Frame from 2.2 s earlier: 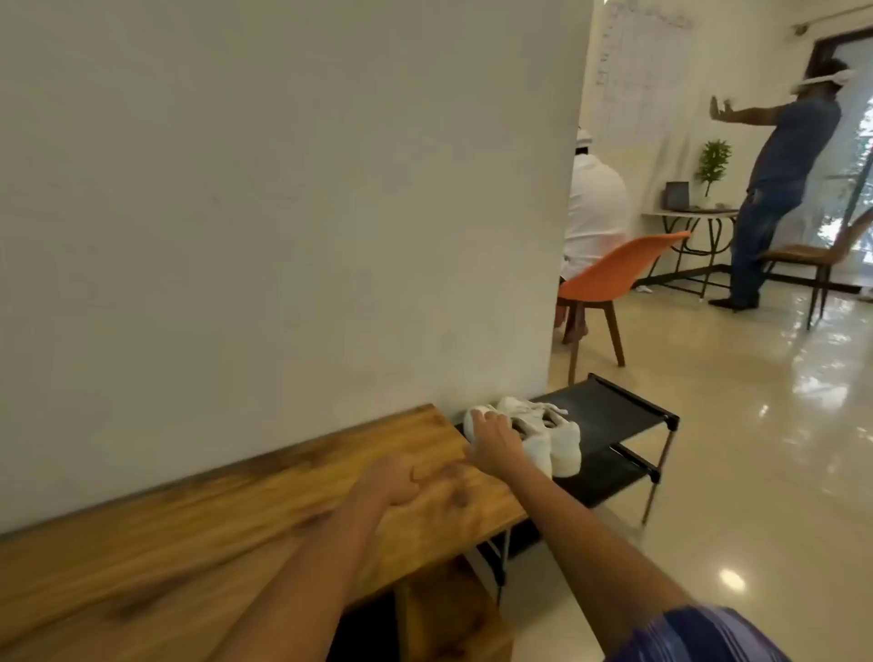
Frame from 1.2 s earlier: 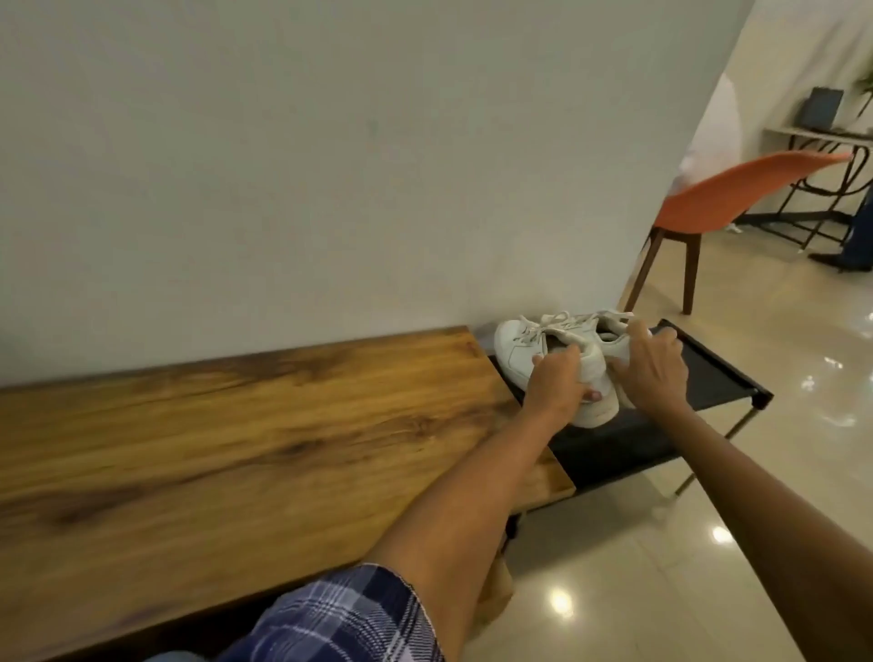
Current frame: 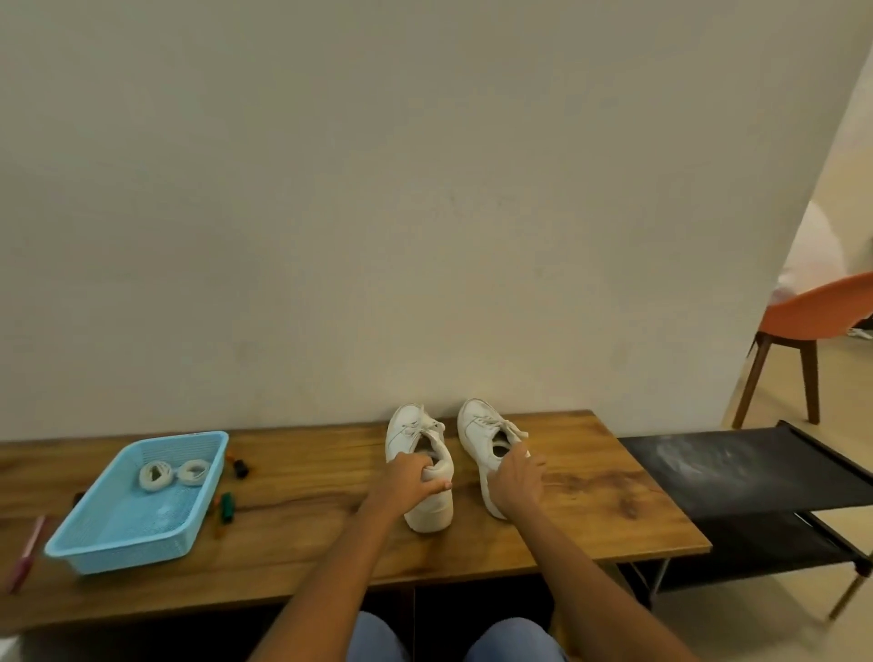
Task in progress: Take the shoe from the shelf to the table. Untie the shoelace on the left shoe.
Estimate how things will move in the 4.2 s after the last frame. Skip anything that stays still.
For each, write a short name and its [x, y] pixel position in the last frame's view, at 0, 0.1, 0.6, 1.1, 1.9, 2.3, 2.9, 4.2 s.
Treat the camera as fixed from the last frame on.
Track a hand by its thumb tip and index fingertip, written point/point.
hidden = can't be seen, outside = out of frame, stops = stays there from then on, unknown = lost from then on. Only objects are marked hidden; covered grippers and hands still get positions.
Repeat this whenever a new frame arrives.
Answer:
white shoelace: [419, 424] [419, 424] [418, 427] [422, 427] [421, 431] [436, 415] [420, 427] [426, 428]
left hand: [453, 479]/[435, 469] [451, 480]/[435, 472] [406, 446]/[402, 449] [416, 449]/[411, 441] [414, 444]/[405, 441] [414, 440]/[405, 439] [415, 440]/[405, 439] [418, 433]/[413, 451]
right hand: [493, 464]/[514, 451] [492, 470]/[515, 452] [480, 422]/[493, 411] [485, 454]/[508, 426] [435, 424]/[437, 429] [484, 369]/[476, 372] [423, 429]/[437, 440] [424, 439]/[424, 438]

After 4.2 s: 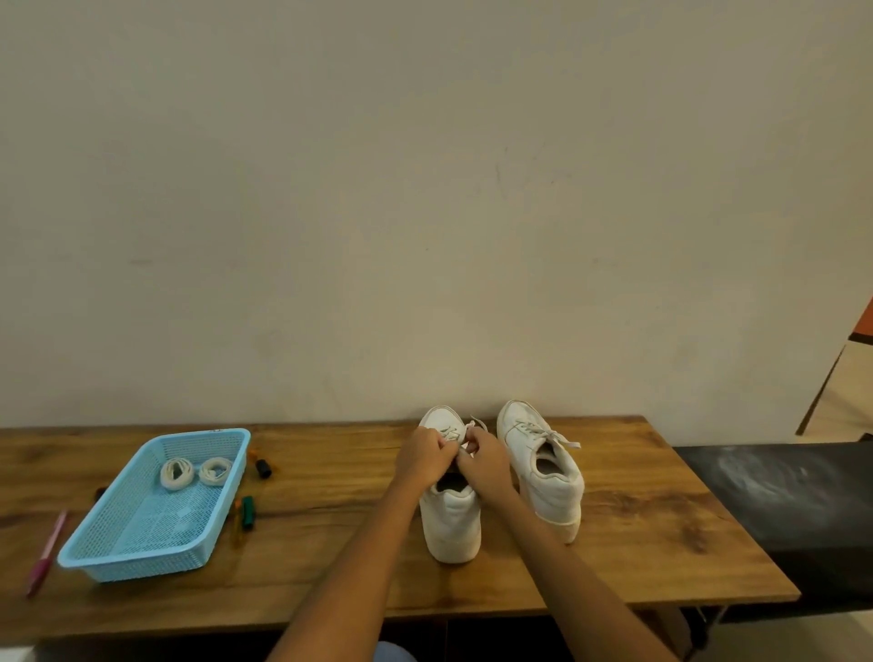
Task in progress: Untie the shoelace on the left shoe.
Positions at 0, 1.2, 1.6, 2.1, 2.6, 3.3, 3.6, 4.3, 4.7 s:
white shoelace: [461, 435] [483, 387] [467, 440] [429, 443] [432, 435] [434, 438] [429, 439] [415, 440] [428, 436]
left hand: [453, 441]/[446, 462] [465, 435]/[453, 430] [444, 448]/[451, 439] [431, 450]/[425, 442] [430, 434]/[423, 437] [431, 428]/[426, 435] [408, 438]/[406, 434] [385, 439]/[392, 440] [440, 430]/[433, 420]
right hand: [459, 449]/[459, 448] [481, 389]/[481, 402] [488, 444]/[490, 448] [456, 457]/[464, 450] [452, 435]/[452, 445] [458, 440]/[454, 459] [459, 439]/[456, 449] stops

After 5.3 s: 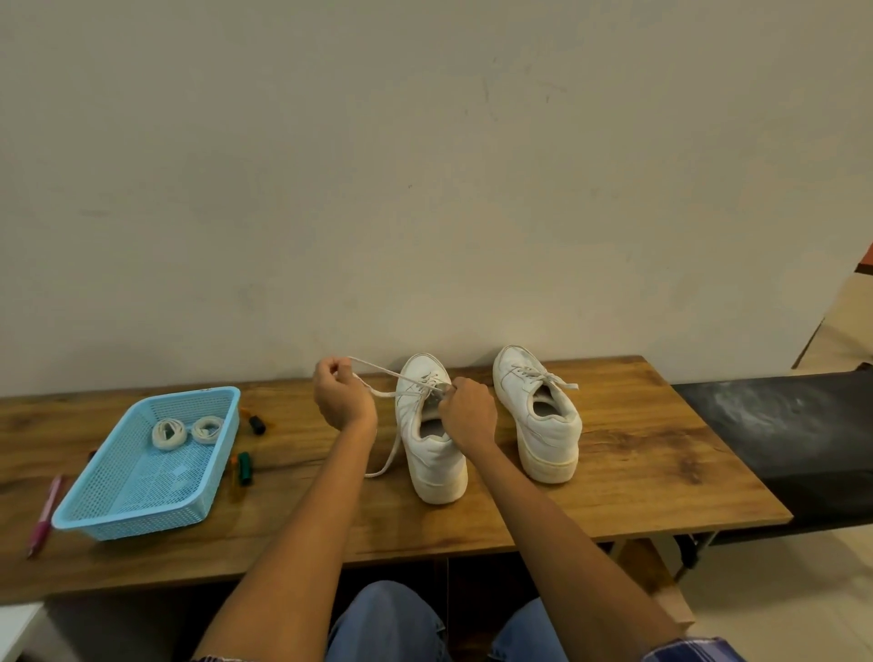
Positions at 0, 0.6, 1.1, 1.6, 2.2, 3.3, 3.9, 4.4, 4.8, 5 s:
white shoelace: [386, 382] [433, 388] [386, 432] [414, 394] [421, 387] [425, 388] [418, 389] [418, 390] [417, 390] [423, 387]
left hand: [340, 358]/[345, 361] [438, 386]/[434, 389] [381, 374]/[354, 372] [420, 389]/[417, 400] [411, 394]/[413, 400] stops
right hand: [453, 391]/[451, 398] [451, 393]/[451, 400] [451, 396]/[452, 398] [444, 391]/[449, 385] [438, 377]/[433, 365] [447, 368]/[450, 359] [420, 394]/[420, 385] [427, 387]/[425, 381] [421, 394]/[421, 386] [445, 381]/[446, 383]

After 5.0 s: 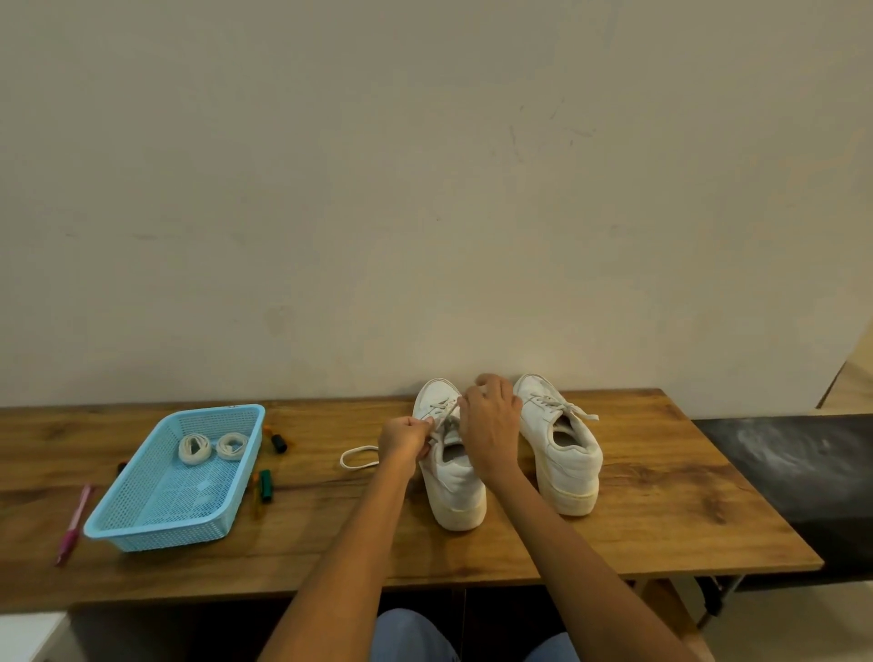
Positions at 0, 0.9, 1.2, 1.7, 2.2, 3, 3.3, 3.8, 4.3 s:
left hand: [430, 419]/[432, 427] [429, 420]/[431, 429] [429, 420]/[432, 429] [430, 420]/[432, 429] [432, 420]/[433, 430] [432, 417]/[418, 409] [445, 402]/[444, 400] [414, 404]/[420, 416] [460, 409]/[457, 407]
right hand: [466, 408]/[467, 409] [459, 404]/[466, 402] [463, 410]/[472, 410] [489, 382]/[505, 383] [481, 409]/[480, 413] [463, 409]/[463, 426] [473, 409]/[467, 424] [474, 405]/[470, 418] [470, 408]/[471, 416]

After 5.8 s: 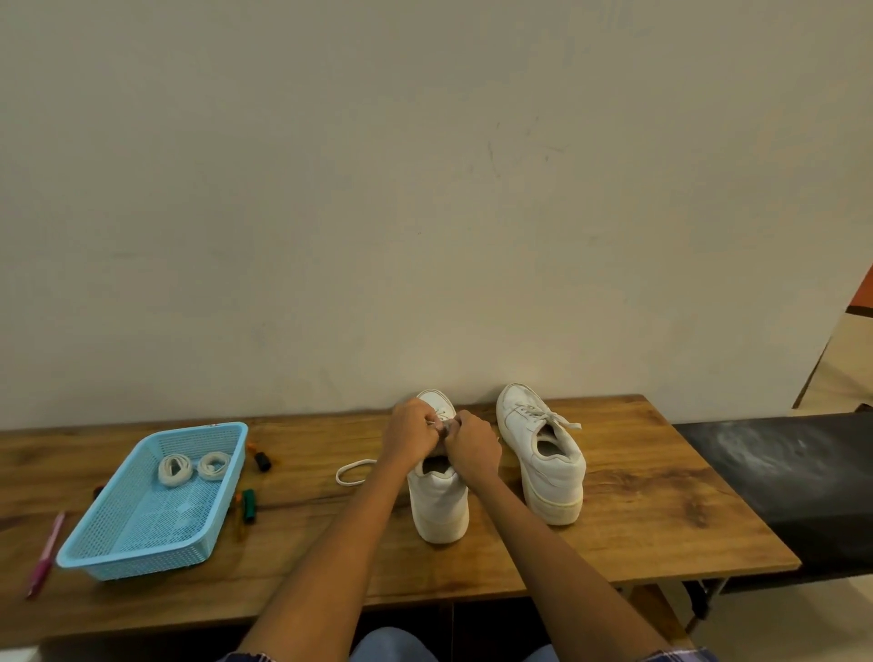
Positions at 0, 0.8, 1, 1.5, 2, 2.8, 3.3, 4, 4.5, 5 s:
white shoelace: [435, 422] [433, 420] [436, 421] [433, 424] [385, 454] [426, 424] stops
left hand: [437, 420]/[436, 422] [447, 418]/[437, 413] [440, 417]/[441, 421] [443, 420]/[439, 421] [367, 400]/[349, 399] [409, 420]/[412, 435] stops
right hand: [453, 418]/[454, 427] [455, 420]/[454, 428] [457, 418]/[454, 428] [455, 417]/[454, 426] [457, 417]/[457, 424] [446, 425]/[441, 404] [431, 424]/[433, 412] [447, 410]/[447, 398] [452, 403]/[458, 397] [446, 411]/[446, 406]

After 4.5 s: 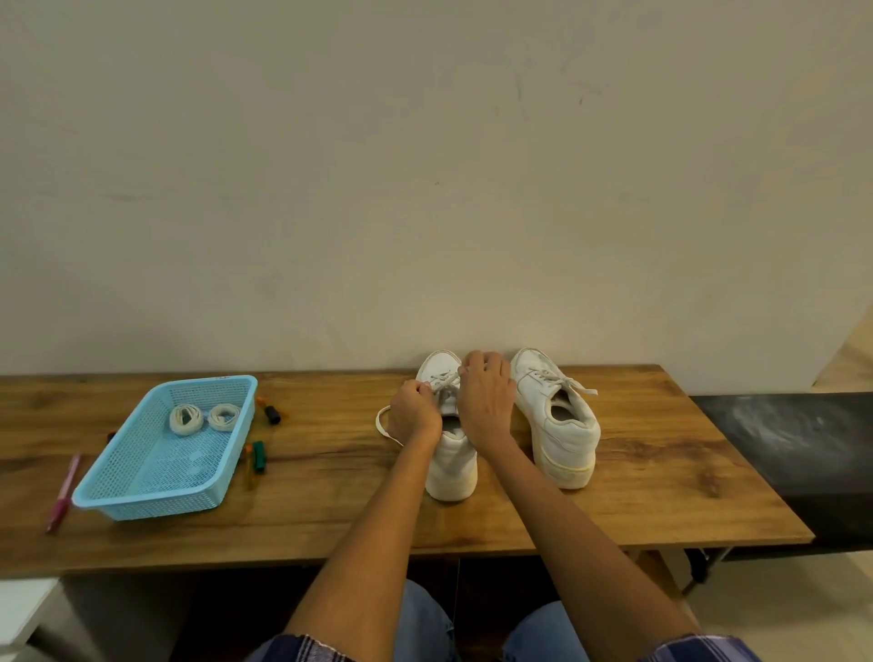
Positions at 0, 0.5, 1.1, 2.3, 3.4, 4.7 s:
left hand: [418, 383]/[426, 393] [419, 383]/[427, 394] [417, 383]/[428, 396] [419, 383]/[428, 395] [420, 382]/[430, 398] [452, 380]/[447, 377]
right hand: [465, 363]/[470, 358] [458, 372]/[458, 366] [474, 368]/[479, 365] [438, 392]/[443, 368] [451, 364]/[457, 374] [467, 376]/[466, 391]

